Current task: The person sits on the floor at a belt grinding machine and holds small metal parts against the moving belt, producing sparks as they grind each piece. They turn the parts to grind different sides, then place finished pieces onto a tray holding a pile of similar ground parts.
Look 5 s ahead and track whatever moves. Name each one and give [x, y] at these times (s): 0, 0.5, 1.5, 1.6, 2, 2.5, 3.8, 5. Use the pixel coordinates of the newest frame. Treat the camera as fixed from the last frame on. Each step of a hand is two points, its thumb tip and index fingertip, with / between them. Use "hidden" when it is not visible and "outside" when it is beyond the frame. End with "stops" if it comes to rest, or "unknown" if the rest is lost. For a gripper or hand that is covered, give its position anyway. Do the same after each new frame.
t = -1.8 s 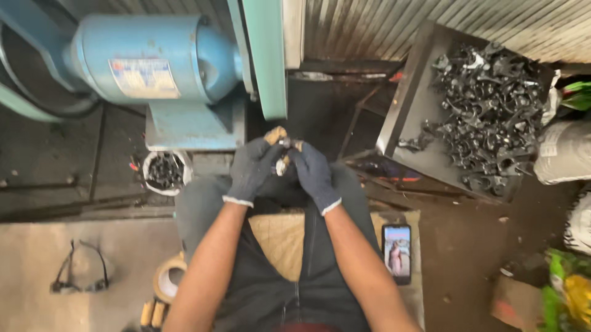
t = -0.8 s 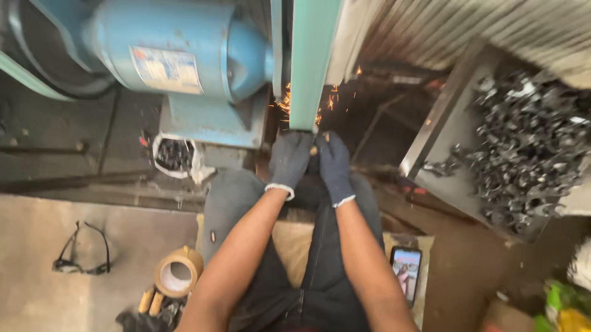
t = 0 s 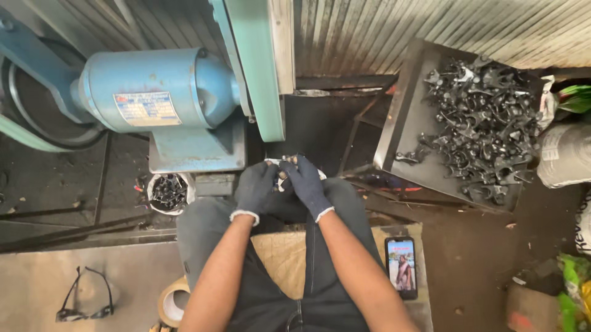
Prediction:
small forked metal part: [282, 160] [277, 150] [281, 165] [281, 173] [282, 181] [279, 150] [279, 157] [289, 143]
left hand: [274, 165]/[272, 168] [275, 159]/[276, 160] [283, 169]/[275, 174] [279, 172]/[272, 177] [276, 178]/[284, 178] [275, 162]/[277, 157] [274, 156]/[282, 162] [288, 164]/[292, 147]
right hand: [284, 163]/[284, 165] [284, 150]/[284, 146] [284, 182]/[294, 163] [277, 189]/[285, 170] [282, 201]/[279, 178] [278, 155]/[276, 157] [276, 165]/[270, 155] [296, 125]/[297, 122]

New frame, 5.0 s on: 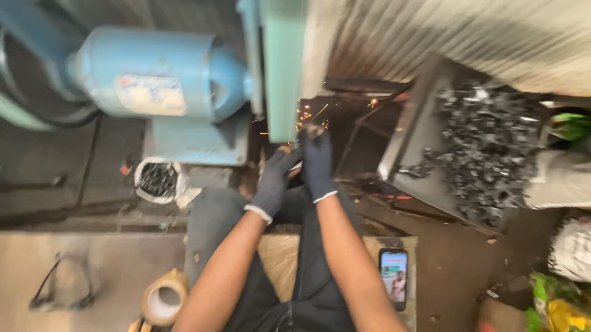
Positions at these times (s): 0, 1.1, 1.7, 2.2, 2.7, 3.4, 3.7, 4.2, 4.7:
small forked metal part: hidden [294, 190] [282, 163] [279, 152] [298, 160] [300, 164] [289, 162] [279, 149] [294, 145]
left hand: [294, 170]/[300, 152] [291, 204]/[302, 189] [275, 175]/[273, 159] [274, 154]/[269, 163] [294, 156]/[290, 155] [298, 164]/[286, 166] [283, 161]/[283, 159] [277, 149]/[279, 152] [285, 154]/[282, 161]
right hand: [305, 129]/[306, 126] [297, 195]/[303, 183] [294, 178]/[291, 168] [286, 156]/[284, 146] [301, 165]/[299, 159] [305, 169]/[307, 157] [293, 168]/[293, 165] [283, 158]/[281, 156] [302, 152]/[303, 150]

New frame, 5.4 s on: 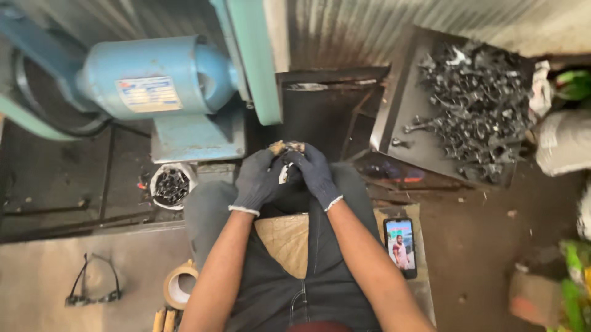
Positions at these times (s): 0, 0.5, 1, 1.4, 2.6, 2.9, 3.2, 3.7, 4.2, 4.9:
small forked metal part: [288, 148] [274, 139] [282, 134] [289, 132] [279, 136] [284, 143] [280, 138] [281, 143] [287, 143] [292, 132]
left hand: [280, 159]/[275, 153] [268, 147]/[268, 152] [280, 138]/[278, 143] [285, 139]/[288, 140] [276, 143]/[279, 150] [280, 144]/[278, 148] [269, 143]/[274, 147] [273, 145]/[280, 151] [280, 145]/[282, 149] [286, 141]/[294, 135]
right hand: [293, 155]/[288, 148] [281, 145]/[286, 145] [292, 136]/[290, 138] [304, 132]/[301, 132] [280, 140]/[274, 137] [284, 156]/[281, 135] [273, 139]/[274, 140] [276, 153]/[272, 138] [283, 159]/[281, 139] [296, 116]/[294, 111]

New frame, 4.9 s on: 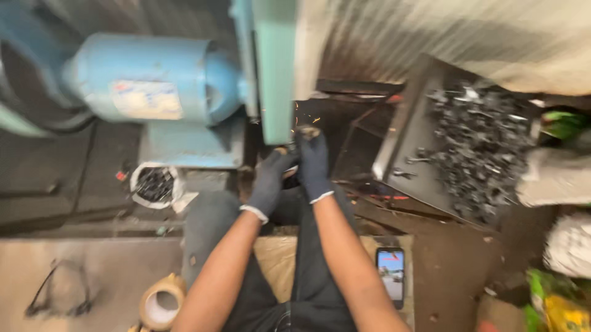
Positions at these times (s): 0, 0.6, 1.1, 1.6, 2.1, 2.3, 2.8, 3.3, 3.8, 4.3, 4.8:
small forked metal part: [403, 174] [404, 171] [295, 181] [268, 151] [308, 161] [287, 161] [306, 152] [283, 159] [278, 152] [285, 151] [286, 167]
left hand: [289, 161]/[298, 154] [310, 195]/[307, 187] [290, 178]/[285, 155] [265, 155]/[262, 166] [295, 159]/[299, 165] [289, 157]/[282, 162] [289, 160]/[284, 157] [283, 167]/[282, 160] [277, 153]/[275, 159] [280, 161]/[277, 150] [274, 172]/[273, 158]
right hand: [301, 133]/[300, 127] [404, 169]/[410, 172] [306, 187]/[300, 177] [275, 159]/[272, 161] [311, 169]/[310, 164] [292, 168]/[289, 160] [310, 156]/[305, 151] [290, 165]/[288, 164] [285, 160]/[282, 159] [289, 159]/[291, 154] [289, 172]/[286, 166]

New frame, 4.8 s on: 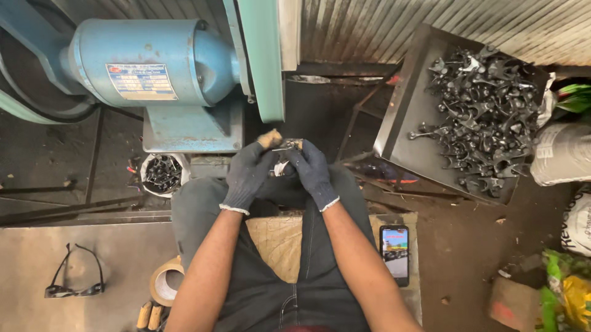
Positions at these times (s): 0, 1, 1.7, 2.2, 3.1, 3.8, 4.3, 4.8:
small forked metal part: [284, 146] [289, 134] [287, 146] [288, 157] [284, 142] [285, 152] [283, 149] [289, 143]
left hand: [274, 153]/[272, 138] [284, 134]/[283, 136] [287, 146]/[289, 149] [292, 175]/[290, 158] [277, 141]/[279, 142] [282, 150]/[288, 161] [276, 148]/[283, 159] [279, 147]/[282, 147]
right hand: [289, 152]/[286, 147] [296, 135]/[292, 137] [288, 158]/[291, 137] [285, 176]/[280, 149] [279, 153]/[275, 137] [279, 167]/[274, 149] [276, 159]/[272, 148] [281, 157]/[280, 137]

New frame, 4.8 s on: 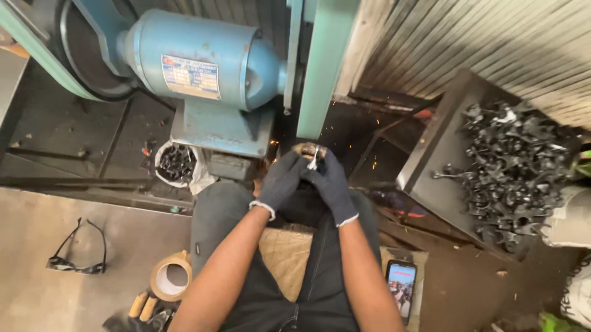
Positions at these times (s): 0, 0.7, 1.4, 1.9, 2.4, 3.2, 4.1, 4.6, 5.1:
small forked metal part: [314, 159] [324, 144] hidden hidden hidden hidden hidden hidden hidden
small forked metal part: [446, 174] [446, 174] [439, 177] [330, 187] [314, 160] [334, 161] [315, 162] [301, 144] [316, 145]
left hand: [303, 161]/[305, 160] [312, 157]/[322, 152] [335, 209]/[332, 200] [323, 189]/[325, 170] [301, 170]/[286, 175] [320, 157]/[320, 158] [318, 165]/[304, 165] [295, 145]/[301, 144] [307, 149]/[305, 155]
right hand: [305, 171]/[308, 151] [327, 131]/[327, 125] [438, 177]/[444, 174] [333, 194]/[334, 180] [316, 165]/[312, 165] [334, 171]/[335, 161] [319, 171]/[319, 165] [307, 151]/[305, 152] [320, 153]/[319, 156]

